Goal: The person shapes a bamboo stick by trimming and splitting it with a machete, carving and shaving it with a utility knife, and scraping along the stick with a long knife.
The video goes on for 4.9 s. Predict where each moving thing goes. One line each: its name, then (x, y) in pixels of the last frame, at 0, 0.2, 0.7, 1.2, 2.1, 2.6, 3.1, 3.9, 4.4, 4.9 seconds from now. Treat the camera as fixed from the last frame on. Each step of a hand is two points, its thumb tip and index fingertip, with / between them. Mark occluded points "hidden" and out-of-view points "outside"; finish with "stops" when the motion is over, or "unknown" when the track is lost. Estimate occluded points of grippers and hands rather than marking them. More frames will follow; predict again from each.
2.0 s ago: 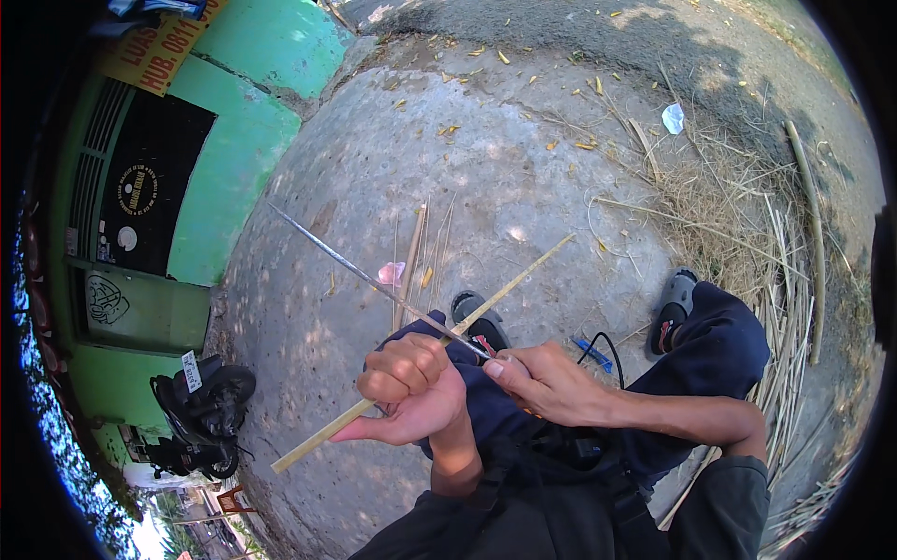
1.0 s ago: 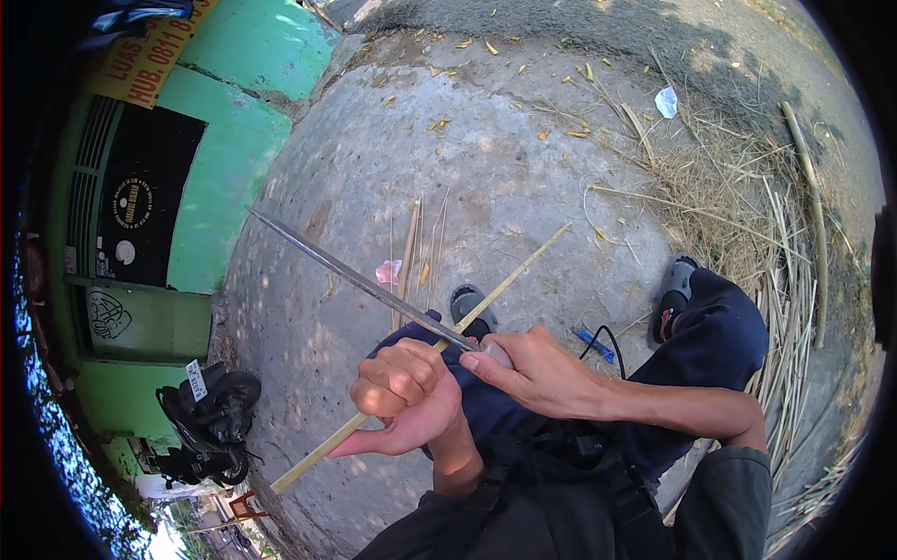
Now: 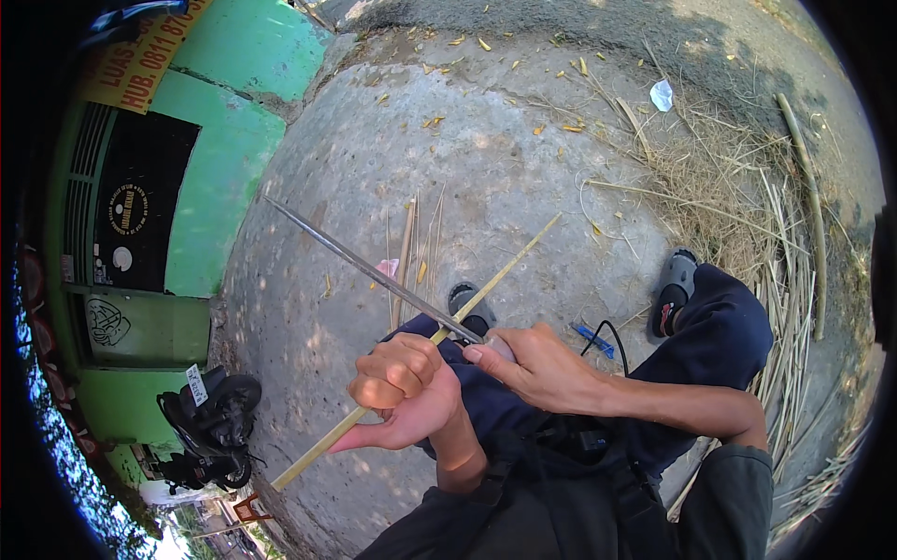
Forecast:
long machete knife: (385, 281) (385, 282) (365, 288) (377, 285) (423, 274) (385, 277) (384, 288) (394, 298) (395, 306) (404, 299)
thin tapered bamboo strip: (428, 347) (430, 341) (430, 341) (429, 344) (419, 337) (402, 336) (407, 337) (414, 343) (421, 348) (427, 348)
left hand: (320, 445)/(389, 399) (319, 440)/(389, 395) (323, 443)/(394, 395) (322, 447)/(392, 400) (313, 437)/(376, 394) (303, 391)/(377, 376) (305, 397)/(371, 379) (316, 414)/(380, 390) (323, 417)/(383, 390) (336, 420)/(387, 391)
right hand: (472, 353)/(505, 368) (466, 354)/(504, 367) (465, 358)/(504, 364) (461, 357)/(498, 365) (481, 329)/(514, 353) (469, 354)/(505, 372) (468, 353)/(506, 371) (468, 357)/(514, 368) (479, 344)/(528, 358) (484, 347)/(529, 364)

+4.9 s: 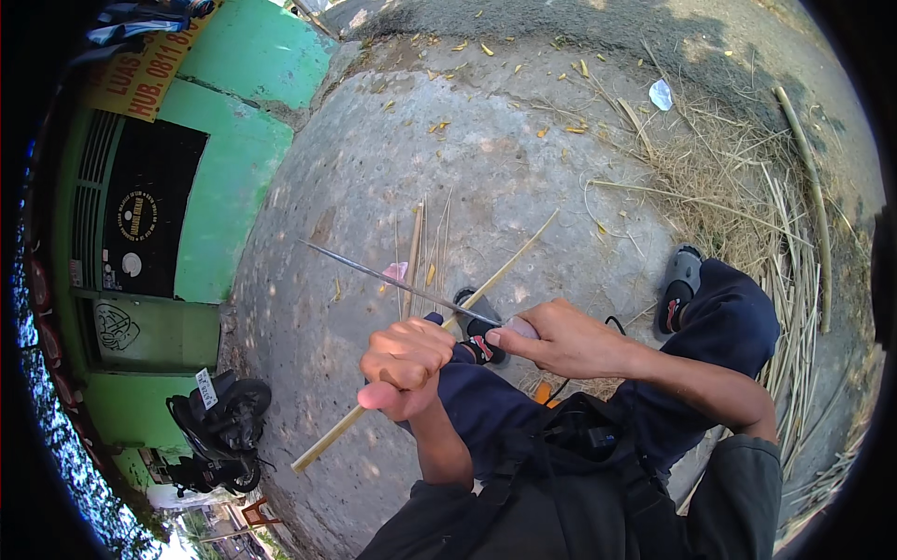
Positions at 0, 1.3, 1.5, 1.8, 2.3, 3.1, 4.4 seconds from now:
long machete knife: (413, 290) (397, 287) (402, 284) (400, 285) (394, 283) (390, 279) (386, 286)
thin tapered bamboo strip: (436, 333) (431, 333) (431, 331) (426, 329) (421, 326) (416, 319) (420, 331)
left hand: (347, 401)/(396, 377) (339, 390)/(398, 376) (333, 390)/(396, 377) (329, 383)/(393, 370) (322, 379)/(387, 368) (317, 375)/(381, 366) (272, 468)/(337, 432)
right hand: (492, 335)/(536, 353) (479, 345)/(526, 359) (477, 343)/(518, 359) (474, 345)/(509, 353) (470, 341)/(499, 353) (471, 341)/(497, 346) (465, 355)/(505, 362)

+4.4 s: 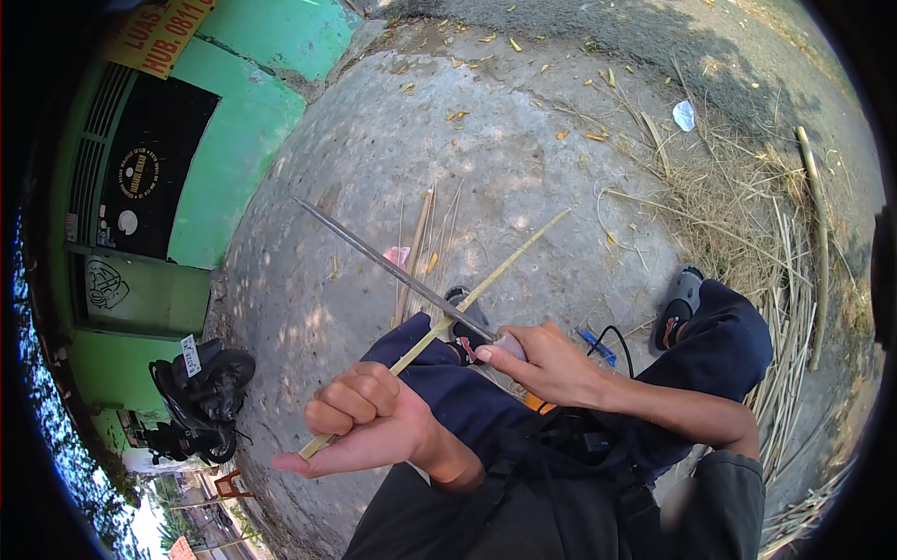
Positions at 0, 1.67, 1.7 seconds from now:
long machete knife: (404, 276) (412, 240) (410, 241)
thin tapered bamboo strip: (440, 328) (457, 297) (455, 299)
left hand: (270, 463)/(343, 428) (199, 446)/(288, 377) (211, 459)/(297, 381)
right hand: (480, 356)/(516, 365) (500, 336)/(534, 357) (501, 334)/(534, 356)

